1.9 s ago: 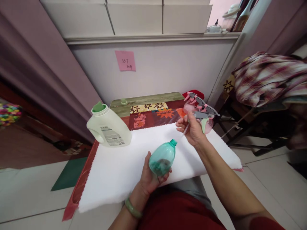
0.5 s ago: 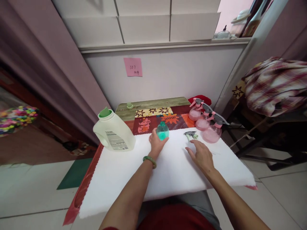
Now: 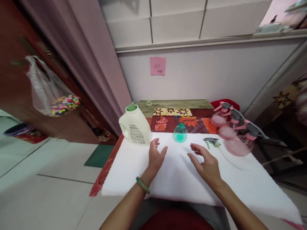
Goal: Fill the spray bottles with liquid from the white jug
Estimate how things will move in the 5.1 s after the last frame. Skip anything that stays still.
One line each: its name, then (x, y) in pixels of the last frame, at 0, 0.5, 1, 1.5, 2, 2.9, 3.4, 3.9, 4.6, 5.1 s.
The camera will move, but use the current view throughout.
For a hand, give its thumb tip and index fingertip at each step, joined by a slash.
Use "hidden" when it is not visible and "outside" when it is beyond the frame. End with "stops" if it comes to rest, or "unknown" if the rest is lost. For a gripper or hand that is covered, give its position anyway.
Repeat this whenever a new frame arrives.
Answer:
white jug with green spout: (135, 127) (134, 128) (138, 128) (153, 130) (142, 141) (129, 137) (131, 135) (134, 132) (133, 130) (133, 130)
left hand: (166, 147)/(159, 140) (141, 155)/(136, 153) (142, 156)/(138, 153) (144, 155)/(138, 152) (134, 157)/(124, 146) (136, 150)/(126, 138) (137, 150)/(126, 136) unknown
right hand: (191, 154)/(192, 146) (134, 130)/(147, 112) (137, 130)/(146, 120) (159, 137)/(163, 127) (162, 141)/(159, 135) (169, 133)/(164, 131) (170, 132)/(166, 128) (171, 131)/(167, 128) stops

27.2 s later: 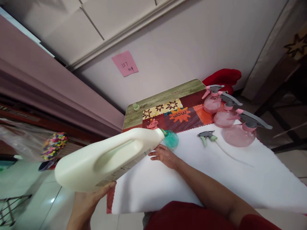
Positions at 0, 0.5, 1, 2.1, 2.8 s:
left hand: (111, 179)/(105, 167) (111, 178)/(100, 161) (111, 179)/(104, 163) (108, 178)/(97, 158) (109, 178)/(97, 157)
right hand: (156, 149)/(153, 149) (152, 153)/(149, 154) (153, 152)/(149, 153) (160, 148)/(156, 147) (159, 148)/(156, 147)

